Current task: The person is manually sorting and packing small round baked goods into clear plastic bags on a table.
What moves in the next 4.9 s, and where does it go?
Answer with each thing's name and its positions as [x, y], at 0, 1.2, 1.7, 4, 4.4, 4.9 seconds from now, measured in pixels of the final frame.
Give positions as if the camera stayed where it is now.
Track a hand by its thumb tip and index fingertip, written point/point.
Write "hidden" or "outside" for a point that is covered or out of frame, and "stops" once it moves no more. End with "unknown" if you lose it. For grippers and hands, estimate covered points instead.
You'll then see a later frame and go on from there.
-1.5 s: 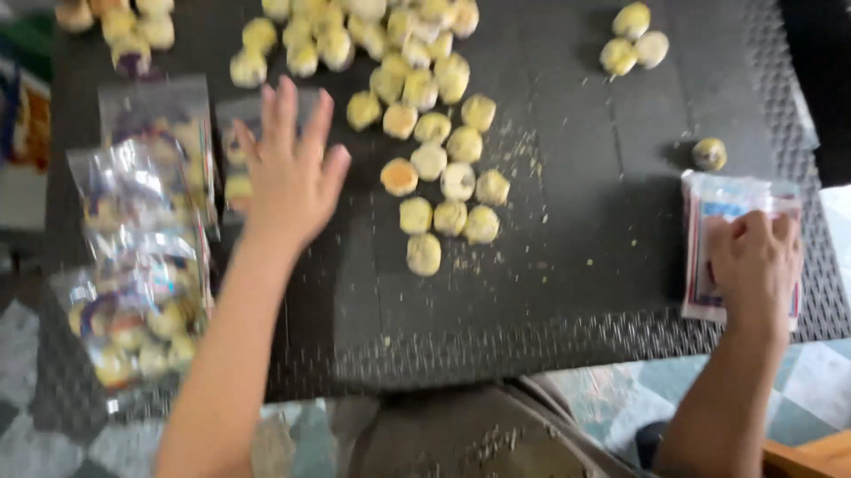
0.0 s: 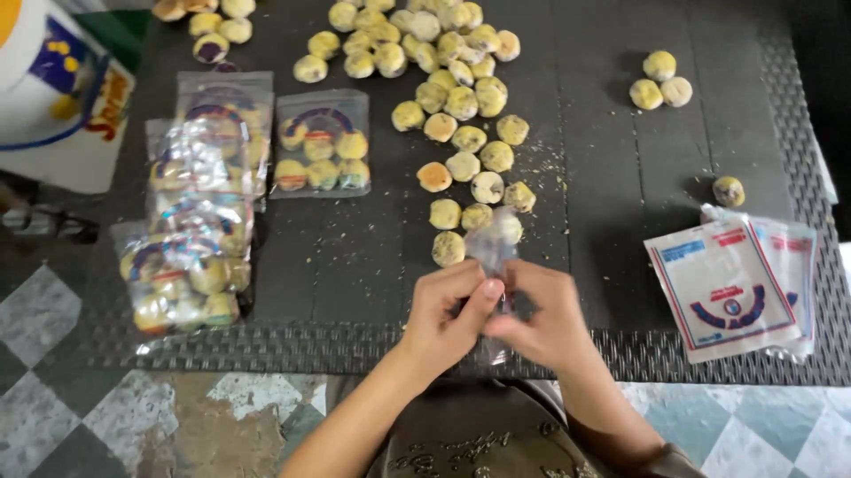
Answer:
clear printed plastic bag: [495, 279] [412, 310] [286, 334] [377, 302] [351, 288] [464, 288]
handful of yellow pastries: hidden hidden hidden [381, 6] [423, 156] [486, 260]
left hand: [501, 282]/[485, 323] [364, 326]/[374, 298] [229, 332]/[274, 318] [341, 333]/[359, 326] [321, 276]/[351, 283] [453, 239]/[475, 244]
right hand: [474, 341]/[487, 306] [547, 232]/[534, 245] [372, 114]/[367, 98] outside [431, 149]/[411, 111] [505, 269]/[479, 222]

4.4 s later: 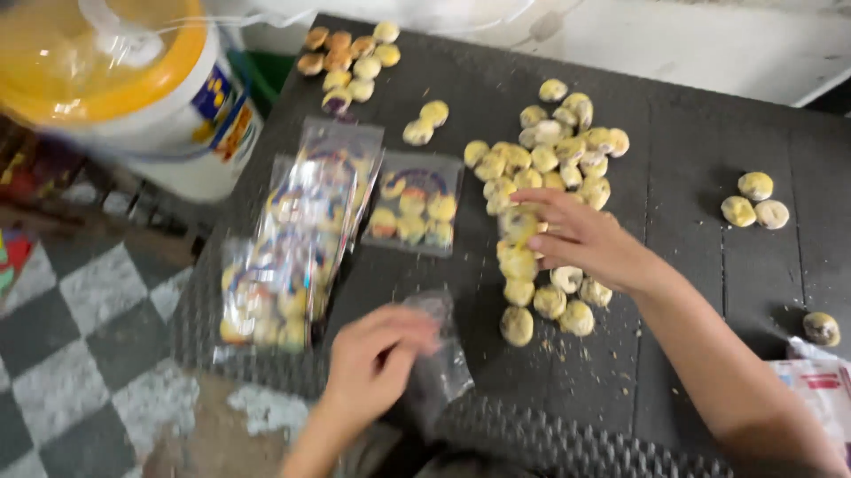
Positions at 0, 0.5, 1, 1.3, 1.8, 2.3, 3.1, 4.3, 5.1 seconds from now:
clear printed plastic bag: [432, 356] [554, 381] [568, 351] [541, 360] [473, 263] [471, 253] [495, 285] [514, 321] [514, 323]
handful of yellow pastries: [519, 242] [577, 365] [518, 366] [488, 367] [442, 295] [453, 289] [468, 309] [482, 337] [477, 344]
round yellow pastry: [517, 325] hidden hidden hidden [517, 328] [559, 308] [613, 290] [499, 298] [485, 292]
left hand: [407, 337]/[433, 351] [559, 345]/[576, 351] outside/[737, 428] [503, 346]/[507, 315] [447, 266]/[453, 244] [444, 257]/[462, 242] [456, 273]/[485, 274] [525, 326]/[522, 308] [510, 315]/[511, 300]
right hand: [530, 239]/[513, 198] [592, 376]/[581, 329] [500, 351]/[495, 301] [495, 396]/[485, 327] [518, 338]/[541, 333] [559, 330]/[571, 309] [639, 298]/[635, 279] [510, 311]/[523, 295] [509, 346]/[531, 355]

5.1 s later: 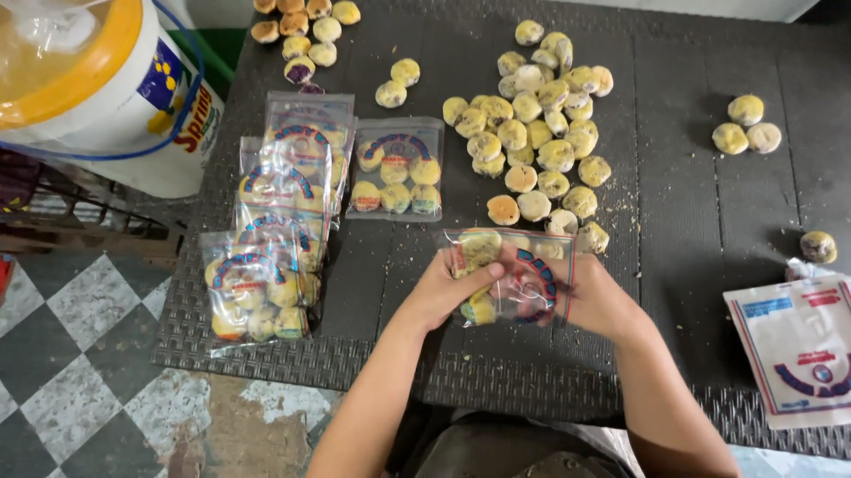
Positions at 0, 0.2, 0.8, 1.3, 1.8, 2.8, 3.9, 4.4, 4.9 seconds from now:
clear printed plastic bag: [512, 276] [512, 281] [514, 286] [531, 293] [455, 225] [469, 223] [510, 246] [521, 274] [463, 231]
handful of yellow pastries: [476, 303] [479, 306] [478, 306] [500, 317] [445, 262] [452, 258] [482, 284] [493, 298] [446, 275]
round yellow pastry: [479, 248] [477, 250] [480, 248] [498, 259] [407, 213] [417, 212] [465, 224] [489, 244] [416, 206]
pair of yellow pastries: hidden hidden hidden hidden [575, 263] [576, 250] [596, 222] [529, 286] [468, 253]
left hand: [507, 269]/[506, 254] [506, 272]/[504, 258] [491, 252]/[496, 259] [508, 266]/[517, 275] [420, 209]/[429, 202] [425, 206]/[447, 203] [493, 256]/[495, 222] [515, 280]/[512, 255] [452, 219]/[441, 196]
right hand: [509, 300]/[533, 305] [521, 301]/[523, 297] [566, 285]/[526, 241] [569, 308]/[530, 251] [662, 217]/[641, 190] [563, 271]/[565, 236] [588, 240]/[597, 186] [554, 292]/[535, 246] [604, 219]/[595, 212]

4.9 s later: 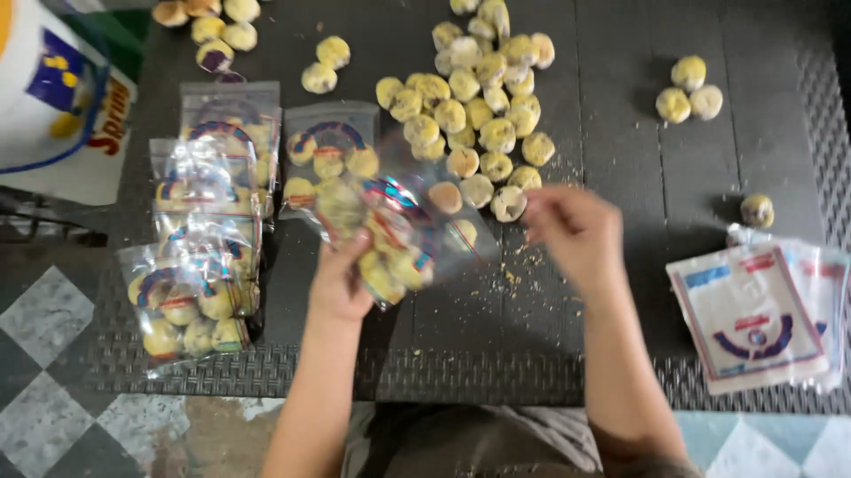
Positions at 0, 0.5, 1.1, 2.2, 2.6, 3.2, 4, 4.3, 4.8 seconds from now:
clear printed plastic bag: [392, 228] [430, 183] [473, 219] [484, 235] [490, 240] [470, 187] [305, 201] [313, 210] [313, 210]
clear printed plastic bag: [747, 319] [747, 319] [747, 319] [747, 319] [747, 319] [747, 319] [747, 319] [741, 317] [730, 313]
handful of yellow pastries: [378, 276] [423, 228] [444, 252] [459, 272] [458, 275] [451, 238] hidden hidden hidden
round yellow pastry: [339, 206] [392, 164] [440, 191] [445, 211] [446, 211] [404, 192] hidden hidden hidden
pair of yellow pastries: [396, 252] [452, 211] [479, 238] [493, 260] [490, 263] [477, 218] hidden hidden hidden
left hand: [377, 218]/[368, 192] [435, 180]/[412, 147] [483, 221]/[474, 183] [499, 236]/[488, 202] [502, 237]/[486, 201] [447, 184]/[447, 165] [262, 185]/[273, 172] [322, 177]/[327, 156] [389, 176]/[396, 168]
right hand: [535, 205]/[525, 199] [457, 259]/[484, 229] [544, 217]/[541, 185] [527, 234]/[514, 207] [538, 245]/[518, 219] [541, 186]/[499, 169] [330, 152]/[309, 120] [654, 135]/[608, 72] [725, 329]/[747, 293]

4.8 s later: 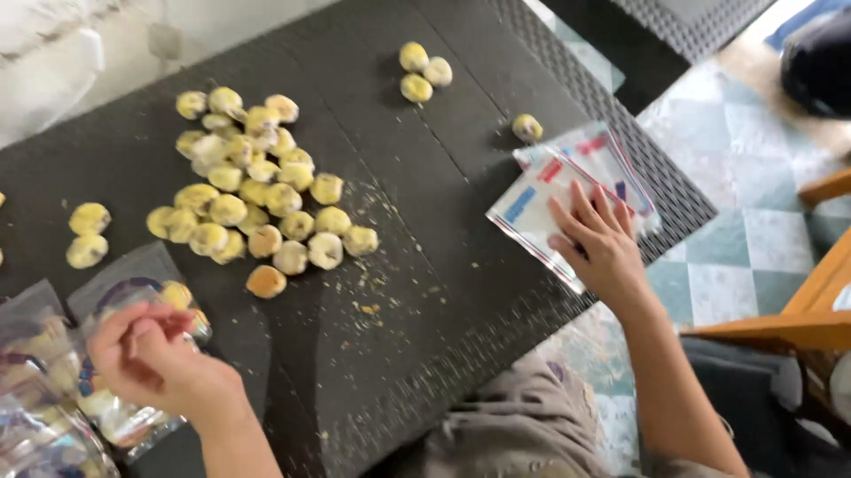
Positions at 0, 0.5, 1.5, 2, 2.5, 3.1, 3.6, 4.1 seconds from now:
clear printed plastic bag: [556, 223] [559, 215] [574, 194] [395, 262] [316, 310] [300, 296] [341, 354] [317, 386]
left hand: [148, 323]/[148, 312] [308, 291]/[328, 287] [266, 316]/[284, 309] [354, 332]/[319, 296] [328, 318]/[306, 295] [284, 332]/[322, 343] [308, 349]/[305, 333] [319, 324]/[316, 339]
right hand: [552, 241]/[548, 203] [552, 240]/[552, 204] [587, 200]/[586, 200] [429, 212]/[425, 214] [309, 250]/[347, 304] [282, 301]/[268, 283] [336, 280]/[334, 285] [340, 312]/[301, 275]

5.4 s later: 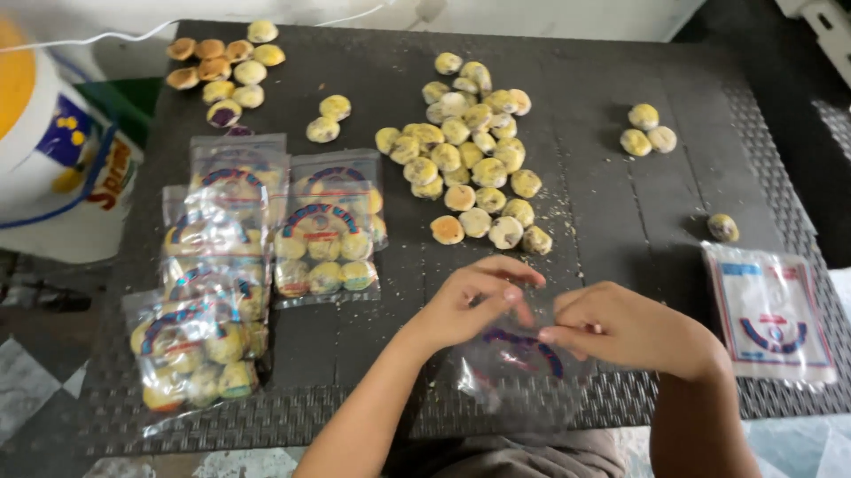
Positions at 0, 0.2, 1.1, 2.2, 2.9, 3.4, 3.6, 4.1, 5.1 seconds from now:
clear printed plastic bag: [519, 365] [586, 371] [462, 341] [403, 379] [433, 337] [449, 371] [443, 389] [429, 334] [369, 302]
round yellow pastry: [644, 117] [644, 117] [644, 117] [644, 117] [644, 117] [644, 117] [636, 139] [615, 201] hidden
round yellow pastry: [636, 142] [636, 142] [636, 142] [636, 142] [636, 142] [636, 142] [638, 147] [587, 202] [602, 217]
round yellow pastry: [323, 129] [323, 129] [333, 113] hidden hidden hidden hidden hidden hidden
round yellow pastry: [335, 108] [335, 108] [345, 94] hidden hidden hidden hidden hidden hidden
round yellow pastry: [448, 64] [448, 64] [448, 64] [448, 64] [441, 67] [434, 174] stops
left hand: [521, 294]/[530, 321] [534, 323]/[532, 358] [494, 366]/[516, 362] [434, 310]/[446, 316] [465, 305]/[475, 303] [471, 313]/[483, 319] [468, 312]/[478, 316] [442, 267]/[449, 263] [419, 249]/[416, 250]
right hand: [543, 338]/[586, 359] [581, 315]/[617, 330] [321, 125]/[320, 103] [457, 236]/[436, 188] [428, 90]/[438, 53] [480, 206]/[456, 162] [612, 111]/[631, 75] [586, 224]/[598, 191] [605, 222]/[612, 200]

